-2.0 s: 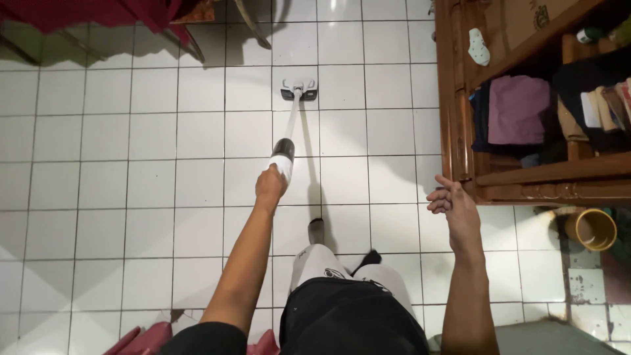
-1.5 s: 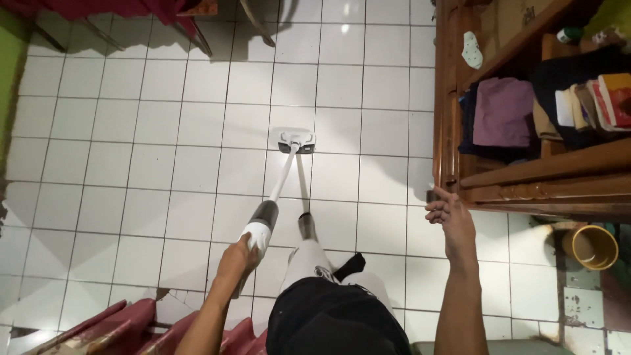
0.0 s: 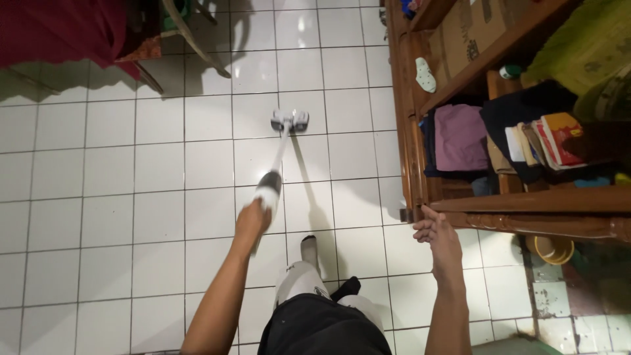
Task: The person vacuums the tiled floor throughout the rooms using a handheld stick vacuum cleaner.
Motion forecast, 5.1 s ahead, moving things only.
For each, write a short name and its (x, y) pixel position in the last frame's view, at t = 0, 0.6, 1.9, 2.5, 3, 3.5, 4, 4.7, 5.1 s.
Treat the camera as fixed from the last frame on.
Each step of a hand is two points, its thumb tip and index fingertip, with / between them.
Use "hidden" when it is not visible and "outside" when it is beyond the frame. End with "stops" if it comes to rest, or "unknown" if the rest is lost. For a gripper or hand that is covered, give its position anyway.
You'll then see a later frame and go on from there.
white stick vacuum cleaner: (272, 178) (278, 183) (310, 250) (311, 248) (318, 230) (340, 246) (360, 203) (374, 188) (363, 148)
left hand: (268, 208)/(260, 200) (271, 218)/(264, 206) (307, 290)/(297, 277) (307, 287)/(298, 275) (321, 269)/(310, 251) (344, 286)/(332, 269) (380, 220)/(368, 215) (261, 237)/(252, 220) (255, 233)/(247, 216)
right hand: (444, 213)/(423, 208) (462, 217)/(438, 210) (491, 219)/(460, 217) (485, 224)/(457, 222) (473, 226)/(445, 225) (431, 248)/(413, 238) (371, 253)/(390, 228) (404, 215)/(415, 196) (382, 173)/(393, 162)

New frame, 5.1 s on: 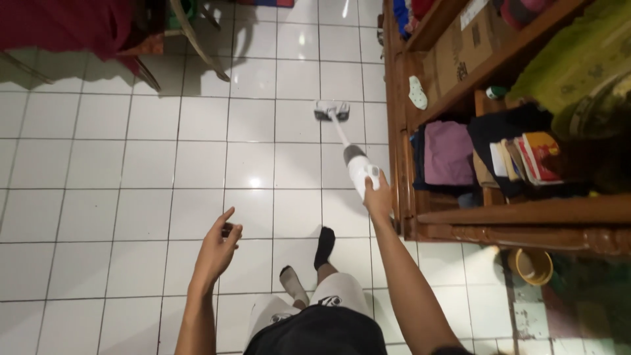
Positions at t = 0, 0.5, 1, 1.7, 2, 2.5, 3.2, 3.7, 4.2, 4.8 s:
white stick vacuum cleaner: (353, 153) (389, 171) (387, 111) (405, 170) (404, 164) (417, 244) (437, 267) (471, 300) (417, 243) (430, 330)
left hand: (240, 225)/(233, 208) (247, 201)/(241, 187) (260, 194)/(251, 183) (268, 197)/(262, 182) (281, 203)/(276, 185) (281, 231)/(277, 212) (331, 284)/(322, 260) (330, 296)/(318, 270) (328, 322)/(314, 294) (282, 321)/(271, 295)
right hand: (369, 178)/(380, 169) (416, 203)/(427, 190) (397, 135)/(408, 128) (427, 202)/(436, 192) (422, 194)/(431, 187) (454, 285)/(464, 274) (467, 305)/(477, 292) (530, 338)/(530, 319) (440, 276)/(442, 263) outside

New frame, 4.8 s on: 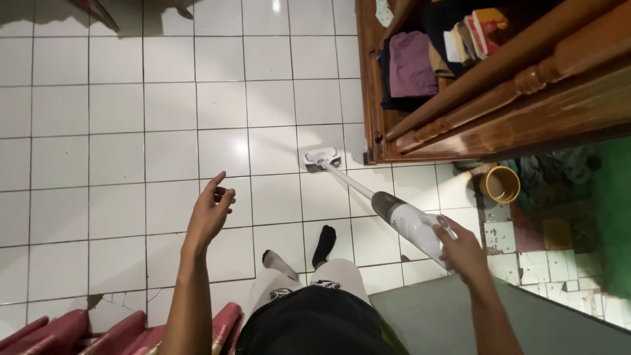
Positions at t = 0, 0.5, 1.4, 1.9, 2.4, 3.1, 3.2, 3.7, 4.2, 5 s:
white stick vacuum cleaner: (383, 203) (333, 157) (311, 126) (332, 120) (360, 190) (339, 209) (340, 220) (309, 159) (304, 177) (265, 106)
left hand: (234, 189)/(225, 172) (214, 194)/(206, 175) (166, 190)/(156, 175) (155, 205)/(144, 189) (186, 191)/(178, 172) (164, 214)/(154, 195) (158, 219)/(149, 200) (155, 213)/(145, 196) (158, 226)/(148, 209) (138, 224)/(124, 211)
right hand: (436, 227)/(441, 218) (352, 189)/(360, 180) (328, 130)/(335, 110) (349, 144)/(355, 134) (392, 210)/(397, 203) (373, 239)/(375, 226) (380, 248)/(382, 234) (335, 169)/(343, 164) (339, 198)/(336, 188) (286, 115)/(290, 116)

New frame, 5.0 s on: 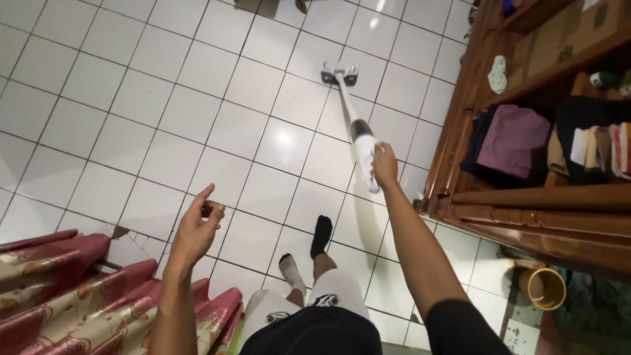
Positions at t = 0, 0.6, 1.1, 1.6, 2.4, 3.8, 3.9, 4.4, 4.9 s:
white stick vacuum cleaner: (360, 129) (388, 217) (341, 152) (331, 161) (317, 213) (328, 189) (324, 192) (389, 227) (312, 246)
left hand: (223, 206)/(212, 186) (234, 193)/(226, 175) (225, 195)/(215, 179) (210, 213)/(197, 197) (182, 257)/(170, 237) (287, 321)/(266, 311) (290, 324)/(267, 315) (301, 349)/(280, 340) (336, 259)/(342, 254)
right hand: (378, 147)/(378, 147) (438, 241)/(435, 240) (373, 166)/(374, 166) (361, 178)/(363, 175) (341, 233)/(349, 216) (361, 193)/(357, 182) (357, 198)/(354, 187) (436, 219)/(424, 206) (334, 252)/(332, 247)

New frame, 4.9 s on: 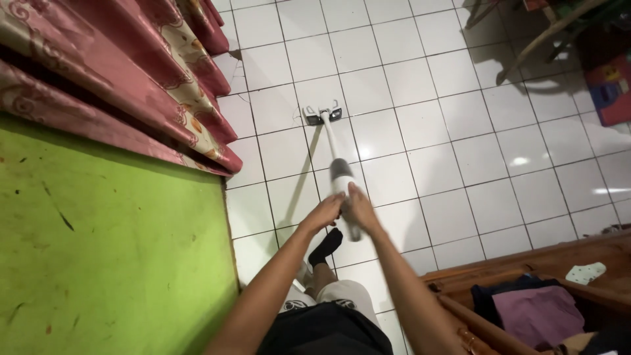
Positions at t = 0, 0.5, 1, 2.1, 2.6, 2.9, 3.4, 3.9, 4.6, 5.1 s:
white stick vacuum cleaner: (340, 169) (315, 160) (248, 213) (226, 232) (234, 171) (238, 217) (264, 352) (249, 300) (262, 351) (298, 277)
left hand: (343, 193)/(344, 202) (316, 179)/(306, 173) (234, 247)/(227, 237) (222, 270)/(212, 263) (242, 193)/(232, 187) (241, 245)/(231, 236) outside (248, 322)/(242, 322) outside (312, 302)/(301, 293)
right hand: (352, 183)/(347, 188) (410, 213)/(400, 207) (442, 214)/(422, 210) (423, 217)/(402, 217) (468, 264)/(442, 254) (466, 272)/(436, 259) (459, 316)/(422, 298) (456, 341)/(422, 320) (449, 335)/(416, 319) outside/(331, 335)

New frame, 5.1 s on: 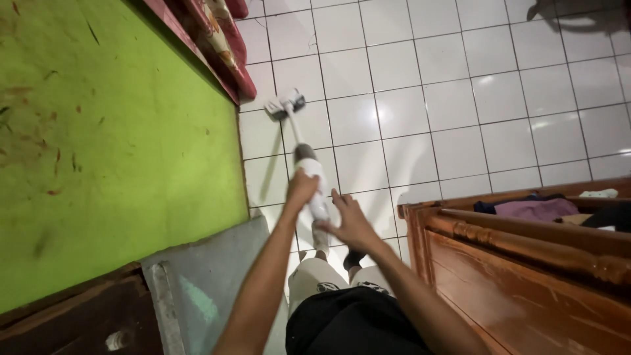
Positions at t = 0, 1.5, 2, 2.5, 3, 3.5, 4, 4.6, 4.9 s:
white stick vacuum cleaner: (305, 154) (353, 149) (400, 186) (394, 159) (416, 186) (412, 163) (415, 190) (433, 284) (427, 277)
left hand: (316, 176)/(307, 173) (270, 158)/(263, 145) (276, 156)/(270, 144) (283, 163)/(277, 150) (289, 158)/(283, 145) (284, 168)/(278, 155) (286, 179)/(281, 162) (306, 245)/(299, 222) (300, 283)/(290, 258)
right hand: (320, 224)/(333, 190) (385, 179)/(388, 175) (438, 235)/(442, 231) (417, 201)/(421, 199) (437, 236)/(439, 233) (426, 204)/(420, 206) (442, 236)/(452, 224) (458, 340)/(465, 316) (442, 324)/(452, 300)

